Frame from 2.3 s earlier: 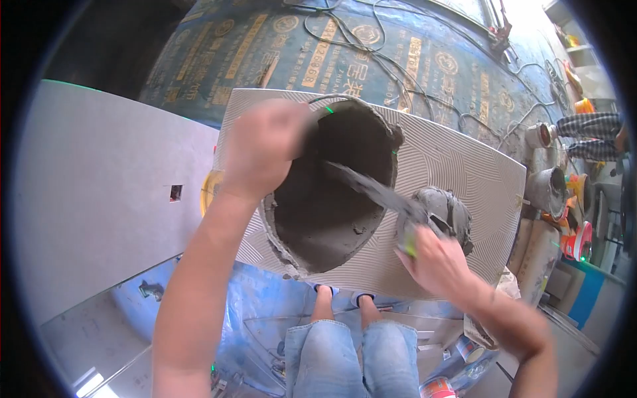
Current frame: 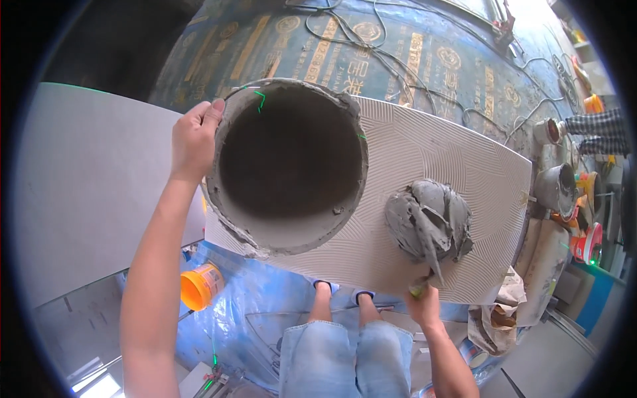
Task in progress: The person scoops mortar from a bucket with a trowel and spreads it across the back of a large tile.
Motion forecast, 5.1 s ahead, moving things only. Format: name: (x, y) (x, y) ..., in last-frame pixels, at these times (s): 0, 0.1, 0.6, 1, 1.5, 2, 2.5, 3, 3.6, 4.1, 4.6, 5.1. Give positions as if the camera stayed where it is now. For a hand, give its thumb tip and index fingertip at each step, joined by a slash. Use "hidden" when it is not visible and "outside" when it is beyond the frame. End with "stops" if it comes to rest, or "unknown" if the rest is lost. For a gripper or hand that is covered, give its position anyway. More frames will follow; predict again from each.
white mortar-lined bucket with wire handle: (287, 167) (277, 168) (267, 158) (264, 159) (263, 163) (264, 168) (289, 183) (275, 173) (244, 162) (217, 159) (259, 172) (274, 161)
trowel with green handle: (430, 261) (360, 228) (384, 250) (326, 211) (378, 121) (357, 235) (380, 144) (309, 265) (443, 258) (440, 264) (398, 153) (416, 187)
left hand: (218, 100)/(208, 129) (216, 96)/(207, 123) (204, 88)/(198, 112) (206, 98)/(195, 118) (209, 91)/(197, 116) (234, 86)/(221, 92) (285, 87)/(280, 97) (245, 119)/(250, 111) (190, 116)/(189, 131) (191, 157)/(169, 171) (193, 142)/(201, 137) (234, 89)/(245, 93)
right hand: (404, 286)/(409, 277) (371, 268)/(376, 258) (394, 278)/(395, 272) (355, 261)/(358, 255) (416, 166)/(420, 150) (362, 294)/(366, 301) (383, 165)/(408, 159) (334, 248)/(339, 288) (421, 291)/(430, 285) (411, 310)/(418, 311) (395, 228)/(414, 231) (438, 233)/(444, 251)

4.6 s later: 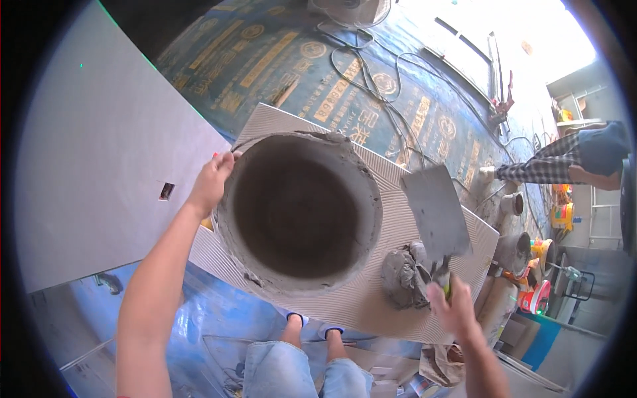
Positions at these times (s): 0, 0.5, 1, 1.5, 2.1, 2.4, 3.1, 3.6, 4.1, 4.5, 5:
white mortar-lined bucket with wire handle: (297, 211) (340, 214) (369, 235) (374, 244) (385, 249) (395, 256) (409, 279) (390, 281) (376, 269) (349, 241) (360, 226)
trowel with green handle: (438, 229) (432, 252) (382, 191) (373, 238) (369, 240) (391, 236) (400, 239) (369, 276) (341, 285) (387, 302) (430, 327)
left hand: (229, 155)/(235, 150) (320, 125)/(321, 131) (387, 148)/(378, 152) (410, 164)/(393, 167) (413, 176)/(402, 173) (425, 199)/(417, 194) (421, 250)/(417, 241) (366, 292)/(366, 267) (329, 262)/(328, 246) (296, 187)/(295, 183) (332, 137)/(333, 148)
right hand: (429, 287)/(437, 288) (445, 290)/(447, 303) (398, 226)/(400, 213) (377, 271)/(381, 251) (367, 272)/(372, 252) (387, 274)/(387, 273) (403, 264)/(402, 262) (358, 292)/(366, 292) (335, 304)/(338, 310) (405, 364)/(406, 349) (414, 354)/(421, 346)

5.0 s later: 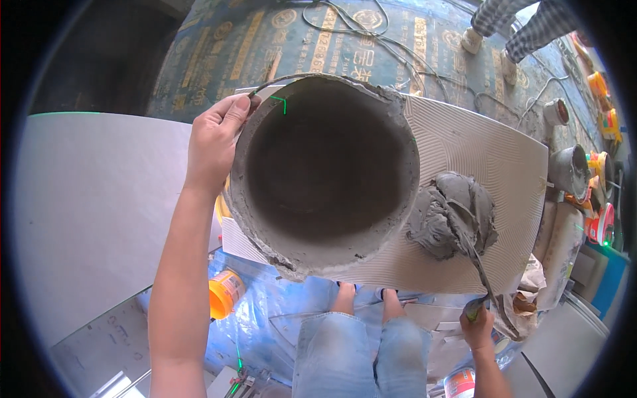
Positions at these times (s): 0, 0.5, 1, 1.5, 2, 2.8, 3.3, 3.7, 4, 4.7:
white mortar-lined bucket with wire handle: (323, 174) (322, 180) (305, 186) (327, 192) (337, 209) (344, 196) (352, 198) (357, 200) (360, 198) (360, 206)
trowel with green handle: (480, 279) (401, 193) (360, 169) (370, 189) (389, 209) (366, 174) (353, 217) (351, 215) (355, 184) (368, 199)
left hand: (244, 97)/(262, 105) (269, 98)/(282, 105) (274, 130)/(284, 112) (311, 102)/(322, 108) (317, 146)/(324, 140) (301, 115)/(311, 112) (342, 123)/(349, 120) (357, 114)/(360, 108) (360, 116)/(364, 112) (380, 131)/(377, 121)
right hand: (463, 314)/(470, 304) (395, 268)/(404, 243) (385, 199)/(383, 171) (380, 224)/(392, 219) (380, 210)/(384, 222) (359, 198)/(373, 201) (371, 251)/(373, 226) (373, 248)/(369, 221) (375, 225)/(377, 203) (377, 231)/(384, 211)

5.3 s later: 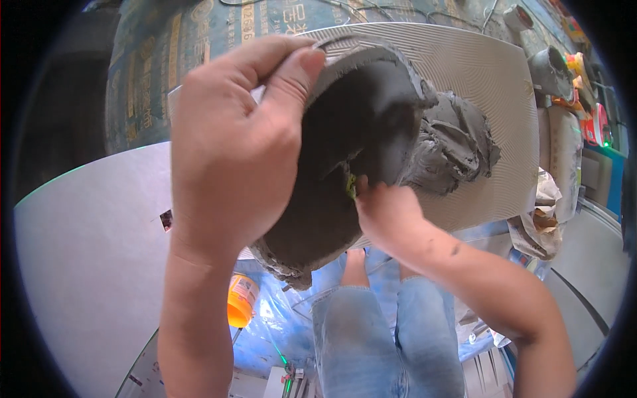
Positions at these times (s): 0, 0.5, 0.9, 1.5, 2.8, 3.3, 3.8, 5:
white mortar-lined bucket with wire handle: (338, 159) (325, 161) (318, 167) (300, 170) (260, 141) hidden hidden outside
trowel with green handle: (348, 171) (369, 134) (362, 162) (338, 221) (483, 175) hidden hidden (483, 194)
left hand: (319, 55)/(322, 54) (284, 92)/(291, 71) (245, 166)/(253, 122) (256, 202)/(255, 160) (155, 116)/(157, 128) unknown
right hand: (371, 199)/(374, 182) (362, 153)/(383, 149) (355, 167)/(374, 177) (318, 208)/(318, 233) (454, 203)/(449, 210) (476, 338)/(467, 338) (429, 366)/(419, 364) (412, 392)/(413, 392)

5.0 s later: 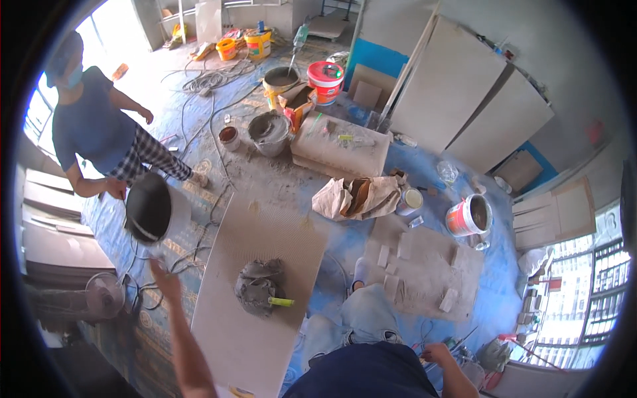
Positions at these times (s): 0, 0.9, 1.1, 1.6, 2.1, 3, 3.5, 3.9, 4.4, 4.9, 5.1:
grey mortar-caked bucket of mortar: (269, 133) (269, 133) (269, 133) (269, 133) (269, 133) (275, 136) (277, 152) (294, 187) (310, 186) (296, 189) (296, 189)
left hand: (170, 274)/(161, 260) (350, 324)/(349, 322) (351, 311)/(350, 311) (341, 304)/(342, 309) (392, 287)/(395, 289) (455, 223)/(457, 223) (436, 265)/(441, 265) (457, 282)/(461, 286) (441, 251)/(442, 250) (377, 261)/(380, 281) (371, 279)/(369, 297)
right hand: (425, 356)/(426, 355) (377, 159)/(379, 163) (395, 179)/(398, 181) (393, 164)/(395, 165) (303, 144)/(305, 146) (281, 111)/(281, 117) (279, 127)/(285, 131) (295, 166)/(305, 169) (314, 157)/(322, 159) (302, 268)/(310, 271) (279, 307)/(289, 310)

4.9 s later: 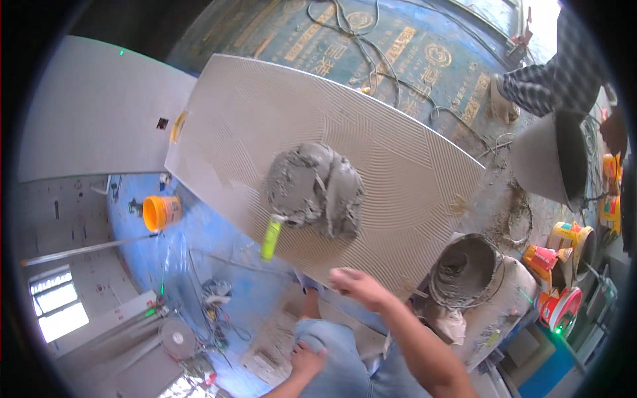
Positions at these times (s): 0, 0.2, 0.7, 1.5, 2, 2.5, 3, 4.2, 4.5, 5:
trowel with green handle: (281, 219) (286, 210) (427, 293) (462, 281) (464, 272) (472, 282) (473, 298) (488, 272) (469, 289) (450, 283)
left hand: (324, 351)/(298, 343) (301, 339)/(280, 325) (287, 335)/(269, 319) (308, 354)/(285, 344) (310, 355)/(287, 345) (301, 350)/(283, 335) (295, 338)/(276, 322) (293, 341)/(277, 325) (300, 355)/(282, 342) (306, 352)/(287, 337)
right hand: (334, 275)/(331, 277) (274, 216)/(272, 227) (426, 323)/(416, 334) (463, 294)/(460, 305) (466, 283)/(462, 292) (470, 303)/(466, 310) (471, 327)/(462, 336) (489, 292)/(496, 300) (469, 299)/(475, 303) (450, 295)/(444, 308)

